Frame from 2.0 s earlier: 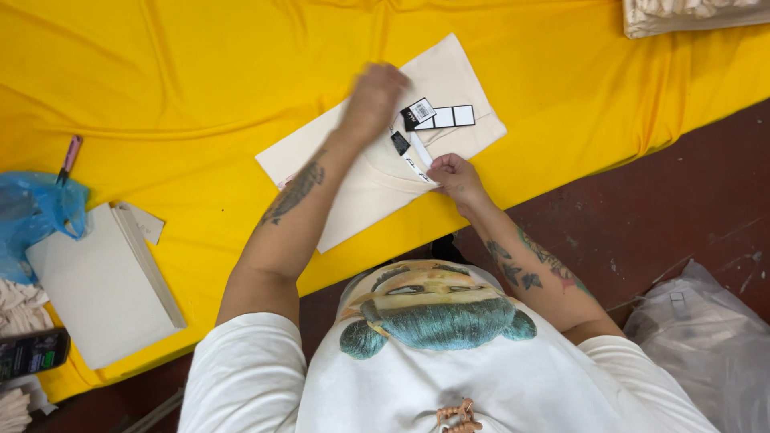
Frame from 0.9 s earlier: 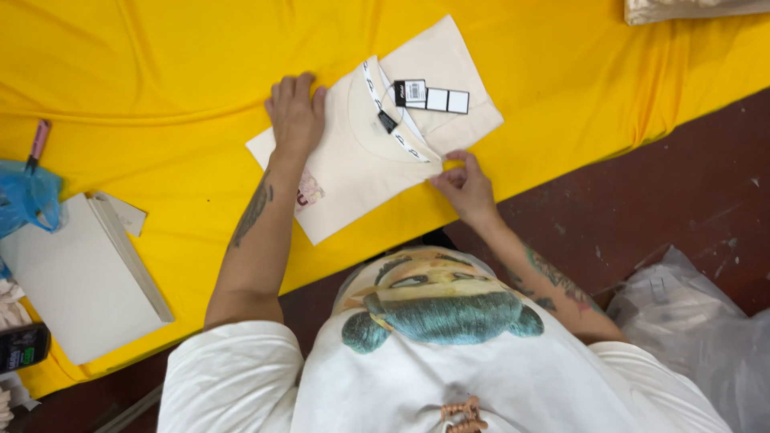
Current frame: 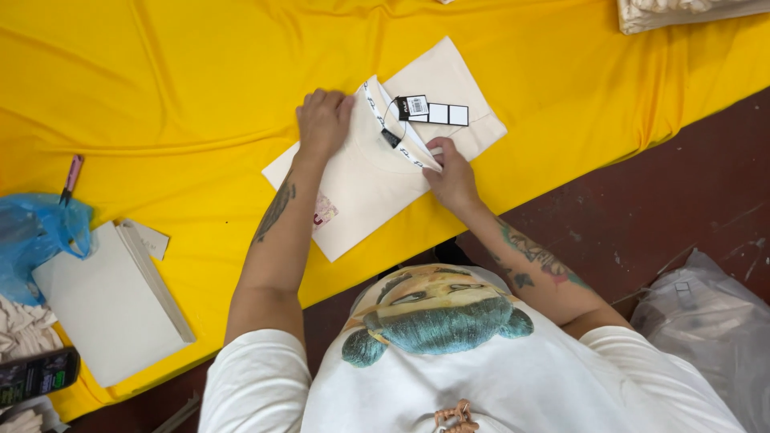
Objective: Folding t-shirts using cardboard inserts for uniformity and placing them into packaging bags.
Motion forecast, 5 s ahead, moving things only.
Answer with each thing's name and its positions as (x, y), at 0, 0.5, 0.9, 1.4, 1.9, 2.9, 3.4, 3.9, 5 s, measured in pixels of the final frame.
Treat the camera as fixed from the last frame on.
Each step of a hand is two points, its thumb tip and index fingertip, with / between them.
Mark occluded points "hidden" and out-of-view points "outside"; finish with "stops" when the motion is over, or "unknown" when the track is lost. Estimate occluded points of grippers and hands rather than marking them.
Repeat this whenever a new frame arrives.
left hand: (351, 98)/(343, 101) (370, 86)/(369, 82) (358, 74)/(363, 73) (378, 94)/(379, 74) (375, 95)/(378, 73) (314, 207)/(284, 195) (419, 206)/(407, 168) (380, 145)/(378, 129) (387, 92)/(373, 90)
right hand: (424, 173)/(428, 148) (413, 166)/(409, 144) (415, 168)/(414, 146) (423, 169)/(411, 143) (439, 181)/(440, 167) (461, 100)/(475, 98) (460, 98)/(475, 100) (432, 127)/(434, 117) (397, 115)/(402, 120)

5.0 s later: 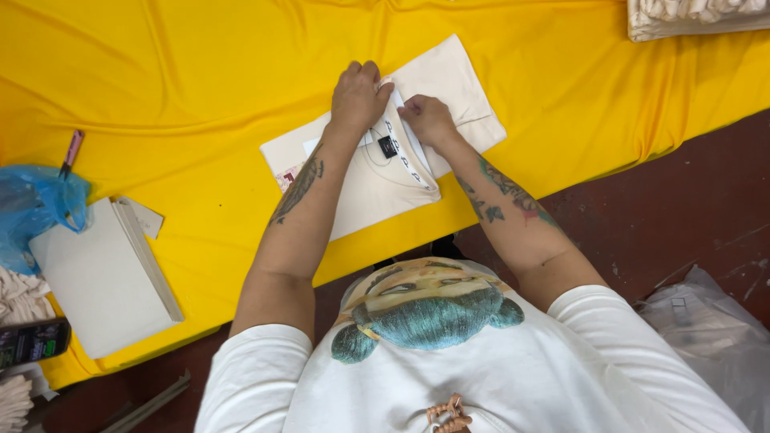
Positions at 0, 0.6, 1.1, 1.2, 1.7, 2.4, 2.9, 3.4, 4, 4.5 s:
cream t-shirt with hang tags: (383, 142) (348, 158) (294, 198) (303, 190) (330, 180) (327, 188) (319, 144) (311, 158) (317, 175) (306, 176)
grey cardboard insert sheet: hidden hidden hidden hidden hidden hidden (200, 215) (198, 213) (227, 227) (227, 227)
left hand: (390, 84)/(376, 81) (306, 193)/(271, 138) (143, 276)/(121, 249) (162, 272)/(144, 251) (196, 241)/(169, 225) (194, 244)/(179, 217) (133, 175)/(121, 163) (219, 224)/(216, 216) (231, 354)/(254, 344) (209, 292)/(208, 292)
right hand: (399, 108)/(404, 113) (326, 130)/(304, 161) (343, 131)/(341, 110) (410, 108)/(443, 75) (504, 108)/(522, 101) (426, 157)/(408, 147) (386, 8)/outside (402, 116)/(402, 96) (457, 224)/(471, 219) (298, 226)/(304, 219)

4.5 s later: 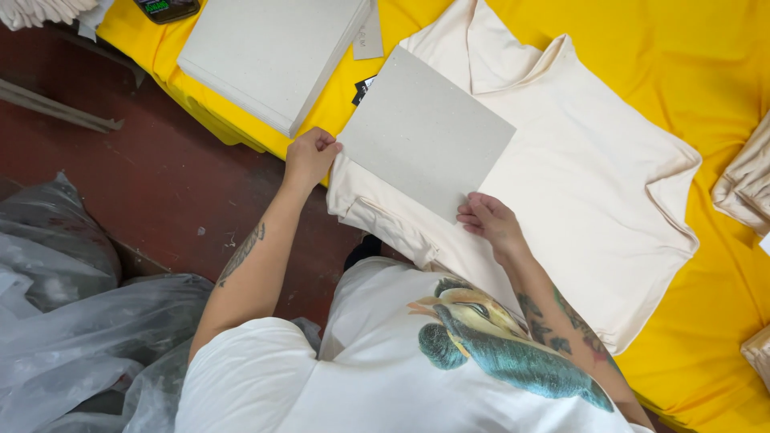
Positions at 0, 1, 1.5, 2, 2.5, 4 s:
cream t-shirt with hang tags: (523, 180) (519, 179) (521, 179) (522, 183) (553, 162) (561, 178)
grey cardboard insert sheet: (427, 133) (414, 123) (587, 79) stops
left hand: (337, 147)/(333, 145) (340, 142)/(336, 141) (336, 187)/(314, 182) (361, 216)/(355, 216) (392, 112)/(424, 126) (462, 150)/(464, 140)
right hand: (475, 201)/(472, 197) (410, 186)/(418, 149) (407, 194)/(418, 149) (425, 175)/(430, 148) (456, 150)/(452, 136) (676, 279)/(679, 282)

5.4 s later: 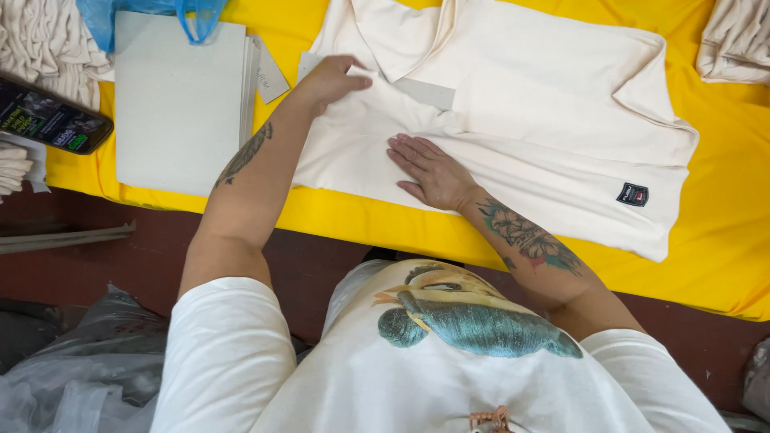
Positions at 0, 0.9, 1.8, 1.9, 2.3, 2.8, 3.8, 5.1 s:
cream t-shirt with hang tags: (493, 120) (502, 122) (499, 122) (496, 120) (485, 121) (490, 119) (503, 119) (474, 151)
grey cardboard insert sheet: (407, 91) (407, 91) (407, 91) (407, 91) (407, 91) (407, 91) (343, 98) hidden
left hand: (371, 82)/(369, 75) (383, 90)/(353, 96) (443, 176)/(461, 160) (421, 214)/(424, 209) (334, 106)/(309, 97) (336, 88)/(349, 125) (309, 73)/(300, 67) (373, 185)/(368, 162)
right hand: (396, 183)/(388, 151) (396, 186)/(386, 157) (400, 185)/(403, 162) (395, 186)/(391, 158) (391, 185)/(385, 144) (394, 178)/(395, 152) (445, 95)/(454, 85) (408, 206)/(424, 196)

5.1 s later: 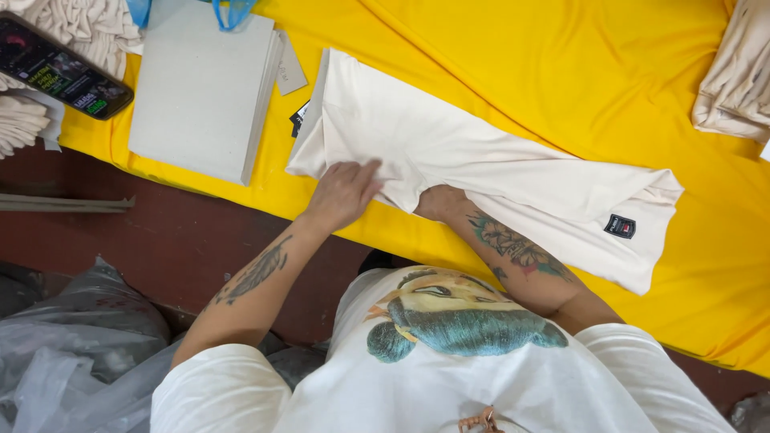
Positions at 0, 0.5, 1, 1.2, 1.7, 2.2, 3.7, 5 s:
left hand: (380, 185)/(378, 162) (339, 43)/(321, 52) (326, 47)/(323, 55) (320, 51)/(316, 52) (334, 157)/(317, 147) (345, 166)/(329, 146) (375, 148)/(368, 118) (397, 153)/(391, 110)
right hand: (410, 213)/(427, 206) (414, 202)/(426, 198) (393, 197)/(425, 187) (387, 198)/(420, 186) (421, 195)/(431, 194) (377, 219)/(400, 195) (400, 208)/(422, 187) (675, 208)/(693, 196)

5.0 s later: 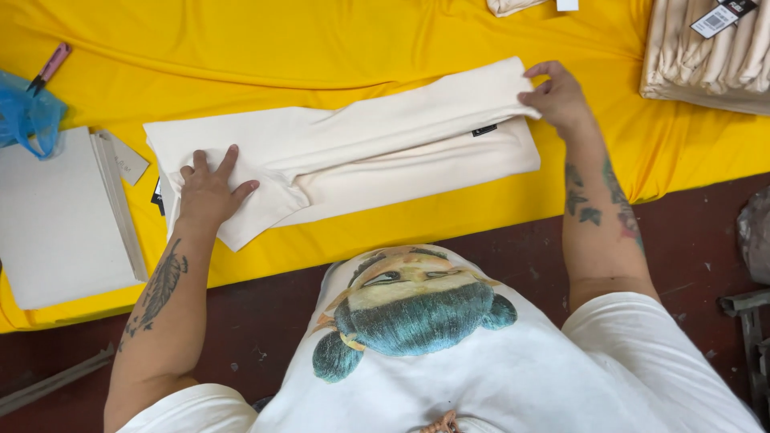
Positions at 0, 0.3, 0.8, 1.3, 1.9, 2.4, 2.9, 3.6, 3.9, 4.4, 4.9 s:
cream t-shirt with hang tags: (346, 150) (347, 150) (342, 155) (346, 155) (345, 155) (341, 155) (349, 157) (350, 153) (218, 173) (199, 180) (189, 172)
left hand: (256, 180)/(232, 146) (253, 177)/(230, 148) (255, 177)/(230, 146) (261, 190)/(228, 148) (220, 232)/(225, 222) (201, 183)/(189, 161) (192, 179)/(198, 176) (318, 191)/(302, 154) (143, 147)/(203, 108) (87, 201)/(82, 177) (135, 207)/(89, 174)
right hand: (520, 96)/(527, 78) (516, 79)/(528, 81) (519, 80)/(548, 72) (529, 149)/(537, 123) (313, 196)/(298, 188) (290, 199)/(292, 176) (298, 178)/(309, 151) (507, 119)/(505, 114) (213, 150)/(219, 124) (244, 207)/(229, 169) (245, 223)/(226, 174)

